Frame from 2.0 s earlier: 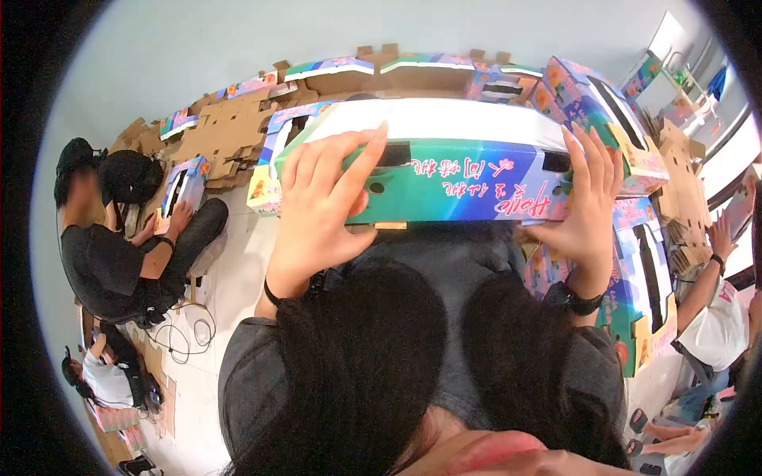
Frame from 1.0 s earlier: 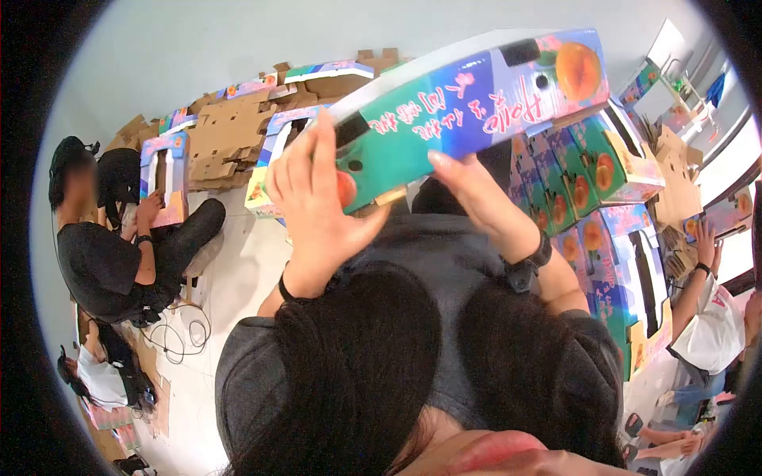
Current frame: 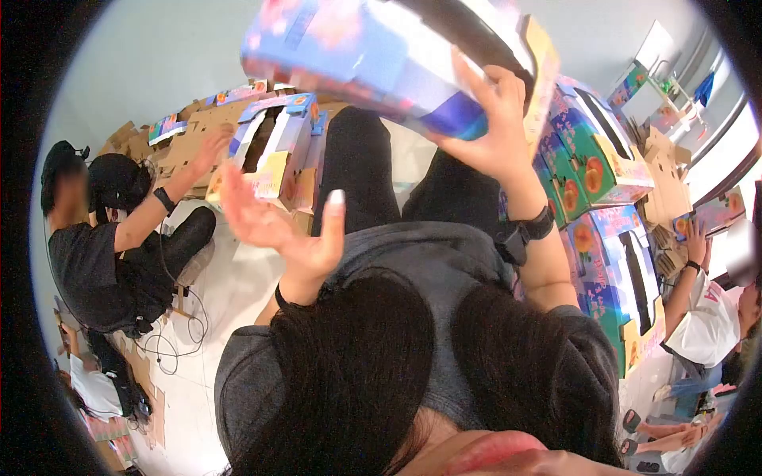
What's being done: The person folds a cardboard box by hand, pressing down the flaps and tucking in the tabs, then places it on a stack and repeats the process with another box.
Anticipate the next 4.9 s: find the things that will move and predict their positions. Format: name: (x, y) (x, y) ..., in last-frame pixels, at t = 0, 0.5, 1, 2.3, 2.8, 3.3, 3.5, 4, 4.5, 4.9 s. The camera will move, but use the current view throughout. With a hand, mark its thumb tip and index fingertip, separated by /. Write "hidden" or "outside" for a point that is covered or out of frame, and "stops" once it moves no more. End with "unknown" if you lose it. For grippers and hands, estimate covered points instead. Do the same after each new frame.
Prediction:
colorful peach-print cardboard box: (405, 59) (550, 102) (691, 266) (645, 272) stops
colorful peach-print cardboard box: (267, 149) (267, 149) (267, 149) (267, 149) (267, 149) (261, 153) (262, 150) (254, 119) (409, 139) (419, 141)
left hand: (337, 193)/(227, 180) (292, 200)/(213, 201) (279, 187)/(220, 190) (246, 175)/(210, 169) (251, 156)/(230, 143) (291, 174)/(251, 156) (287, 170)/(255, 160) (268, 193)/(233, 183) (357, 216)/(347, 175) (380, 218)/(360, 173)
right hand: (436, 131)/(453, 60) (577, 203)/(607, 138) (676, 306)/(706, 259) (535, 202)/(531, 179) (407, 217)/(421, 214) (405, 219)/(419, 215) (405, 218)/(420, 214) (416, 225)/(430, 220) (520, 200)/(521, 187) (451, 169)/(463, 155)

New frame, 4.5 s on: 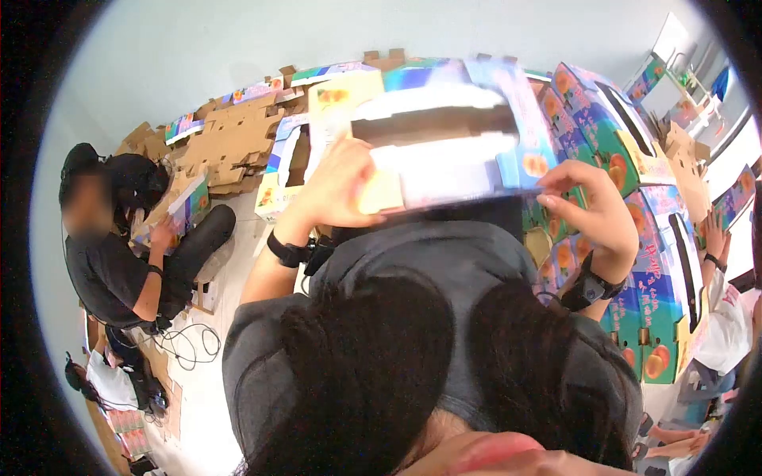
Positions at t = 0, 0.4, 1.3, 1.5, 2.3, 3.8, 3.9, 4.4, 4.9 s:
colorful peach-print cardboard box: (431, 137) (440, 138) (455, 164) (452, 164) (465, 164) stops
left hand: (379, 215)/(368, 174) (402, 217)/(381, 172) (409, 245)/(411, 207) (405, 245)/(412, 210) (426, 155)/(469, 158) (383, 141)/(414, 114) (384, 139)/(411, 114) (422, 144)/(457, 137) (542, 197)/(555, 186)
right hand: (545, 201)/(546, 187) (474, 166)/(486, 152) (576, 129)/(587, 103) (572, 125)/(578, 101) (577, 153)/(591, 135) unknown

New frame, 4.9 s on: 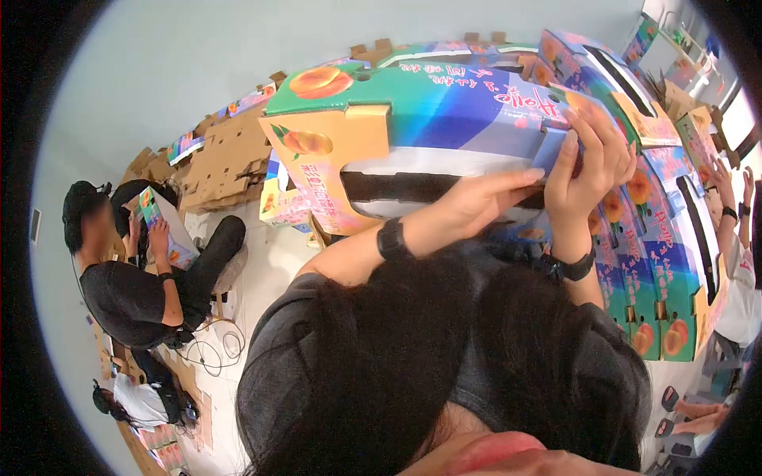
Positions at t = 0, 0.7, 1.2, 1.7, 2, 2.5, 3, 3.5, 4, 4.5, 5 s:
colorful peach-print cardboard box: (443, 149) (447, 151) (441, 126) (440, 124) (442, 124) (429, 96) (381, 73) (363, 76) (406, 55) (428, 61) (414, 70)
left hand: (528, 171)/(543, 158) (527, 166)/(541, 142) (459, 201)/(469, 166) (429, 148)/(425, 112) (429, 154)/(419, 111) (228, 179)/(211, 153) (416, 183)/(330, 128) (399, 175)/(379, 145) (379, 136)/(361, 97) (340, 118)/(336, 80) (336, 129)/(333, 96)
right hand: (567, 135)/(568, 113) (564, 131)/(570, 116) (518, 71)/(523, 68) (476, 137)/(478, 104) (460, 165)/(472, 136) (474, 139)/(496, 133) (416, 130)/(422, 136) (511, 99)/(529, 69) (503, 88)/(519, 45) (516, 120)/(533, 76) (509, 130)/(532, 79)

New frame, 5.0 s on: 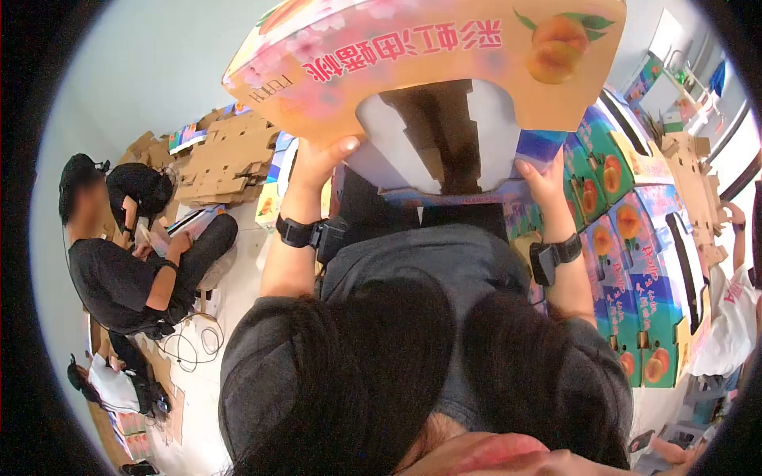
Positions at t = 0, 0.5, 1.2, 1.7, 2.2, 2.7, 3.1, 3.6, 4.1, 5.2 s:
colorful peach-print cardboard box: (431, 95) (434, 100) (459, 110) (489, 117) (487, 113) (496, 125) (517, 120) (447, 90) (527, 136) (528, 169)
left hand: (352, 142)/(351, 110) (347, 154)/(355, 126) (367, 190)/(376, 134) (411, 208)/(398, 135) (416, 192)/(400, 135) (417, 206)/(403, 130) (432, 202)/(401, 120) (407, 188)/(322, 120) (416, 213)/(386, 141) (416, 220)/(411, 148)
right hand: (512, 161)/(538, 114) (521, 179)/(547, 125) (583, 151)/(577, 89) (608, 122)/(607, 88) (558, 174)/(540, 147) (543, 186)/(533, 164) (547, 186)/(563, 148) (484, 190)/(505, 100) (578, 180)/(558, 142) (558, 235)/(552, 201)

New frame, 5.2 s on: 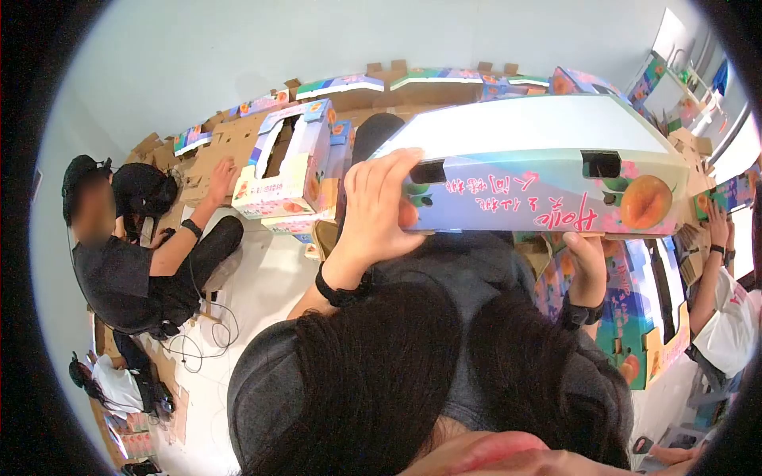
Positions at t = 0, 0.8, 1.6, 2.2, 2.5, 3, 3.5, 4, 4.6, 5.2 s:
colorful peach-print cardboard box: (533, 173) (535, 156) (468, 119) (463, 143) (459, 148) (497, 148) (498, 52) (465, 125) (452, 146) (453, 152)
left hand: (423, 224)/(417, 152) (404, 210)/(384, 136) (323, 174)/(275, 139) (358, 176)/(336, 146) (374, 224)/(341, 153) (386, 172)/(375, 143) (331, 158)/(329, 145) (367, 171)/(320, 140) (451, 188)/(439, 182) (452, 175)/(430, 165)
right hand: (563, 238)/(557, 203) (533, 196)/(533, 167) (433, 180)/(401, 132) (466, 206)/(473, 163) (594, 189)/(497, 179) (553, 180)/(535, 124) (502, 164)/(548, 86) (452, 212)/(467, 152) (435, 229)/(445, 179) (484, 188)/(490, 156)

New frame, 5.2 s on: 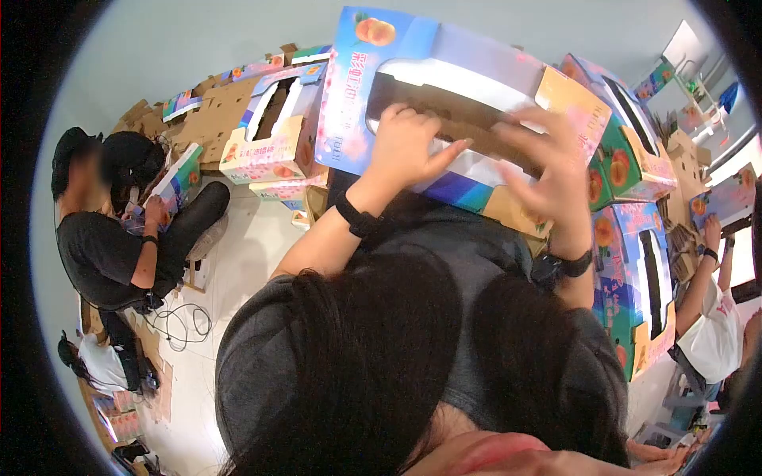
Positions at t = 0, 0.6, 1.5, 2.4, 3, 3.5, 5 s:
colorful peach-print cardboard box: (462, 121) (455, 123) (447, 124) (459, 108) (457, 107) (457, 108) (654, 281)
left hand: (460, 145)/(437, 133) (454, 157)/(428, 157) (446, 144)/(431, 156) (453, 117)/(438, 126) (452, 110)/(436, 117) (457, 101)/(449, 92) (193, 147)/(195, 134)
right hand: (497, 160)/(508, 127) (564, 73)/(567, 96) (408, 30)/(428, 31) (462, 199)/(471, 122) (464, 189)/(457, 128) (444, 174)/(449, 120) (650, 309)/(684, 268)

